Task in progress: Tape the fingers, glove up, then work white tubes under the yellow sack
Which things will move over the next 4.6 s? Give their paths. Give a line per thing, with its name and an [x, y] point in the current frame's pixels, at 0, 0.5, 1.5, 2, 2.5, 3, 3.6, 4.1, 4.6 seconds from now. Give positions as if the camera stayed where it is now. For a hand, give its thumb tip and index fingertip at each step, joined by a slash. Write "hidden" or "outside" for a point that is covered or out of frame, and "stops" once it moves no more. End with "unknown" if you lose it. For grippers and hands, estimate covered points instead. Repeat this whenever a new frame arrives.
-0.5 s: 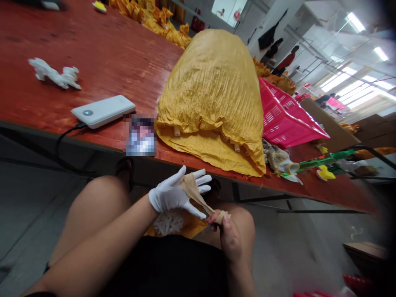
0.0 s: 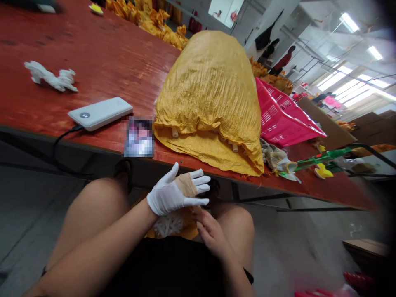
beige bandage tape: [186, 186] [185, 184] [196, 205] [197, 206] [192, 199] [191, 192] [191, 189] [191, 189] [200, 214]
left hand: [179, 164]/[203, 171] [176, 162]/[201, 169] [192, 178]/[217, 200] [195, 179]/[216, 201] [190, 177]/[210, 195] [187, 174]/[211, 188] [190, 173]/[205, 174] [189, 173]/[208, 179] [202, 189]/[220, 222]
right hand: [197, 226]/[190, 221] [195, 208]/[195, 189] [200, 186]/[196, 188] [195, 188]/[192, 177] [198, 202]/[191, 191] [198, 208]/[188, 205] [222, 201]/[216, 194] [209, 201]/[197, 209] [194, 196]/[193, 200]

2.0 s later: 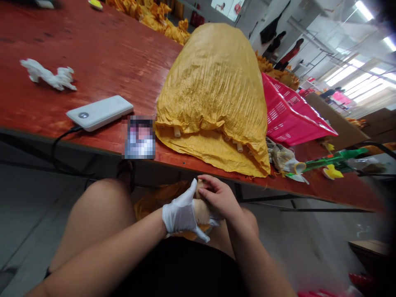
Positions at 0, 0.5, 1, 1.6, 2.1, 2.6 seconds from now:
beige bandage tape: [200, 210] [195, 202] [194, 196] [194, 192] [194, 192] [204, 218]
left hand: [198, 181]/[221, 205] [192, 178]/[214, 199] [190, 175]/[215, 192] [193, 175]/[209, 177] [192, 175]/[212, 182] [205, 191]/[224, 227]
right hand: [199, 191]/[195, 179] [201, 206]/[194, 194] [201, 212]/[191, 209] [227, 206]/[221, 199] [213, 204]/[200, 212] [197, 200]/[196, 203]

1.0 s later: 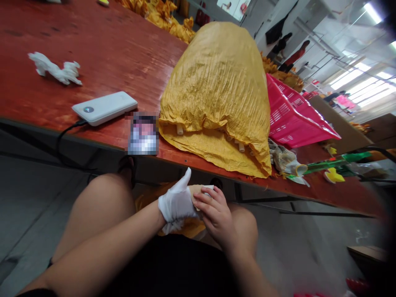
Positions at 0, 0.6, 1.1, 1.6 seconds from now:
beige bandage tape: [196, 193] [196, 190] [195, 189] [204, 216]
left hand: [192, 173]/[216, 190] [194, 173]/[211, 175] [194, 172]/[213, 180] [206, 189]/[224, 225]
right hand: [201, 210]/[191, 206] [228, 205]/[223, 197] [213, 202]/[200, 210] [198, 197]/[196, 201]

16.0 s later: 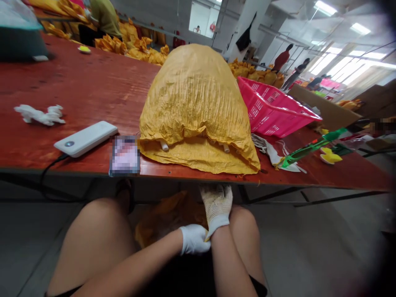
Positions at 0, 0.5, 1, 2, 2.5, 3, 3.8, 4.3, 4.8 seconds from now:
beige bandage tape: hidden hidden [188, 232] [194, 231] hidden hidden [116, 155] hidden hidden

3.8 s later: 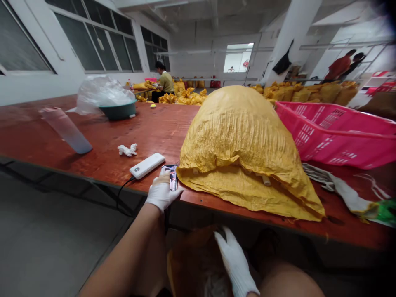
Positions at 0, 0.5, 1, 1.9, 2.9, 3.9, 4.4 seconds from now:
beige bandage tape: [162, 179] hidden hidden [163, 183] [168, 215] [153, 199] [150, 211]
smartphone: [170, 177] hidden hidden [173, 181] [173, 185] [172, 182] [173, 195]
right hand: [218, 232]/[219, 225] [217, 230]/[217, 222] [214, 231]/[211, 221] [212, 231]/[207, 228] [193, 173]/[195, 172] [239, 193]/[235, 189] [239, 193]/[235, 189]

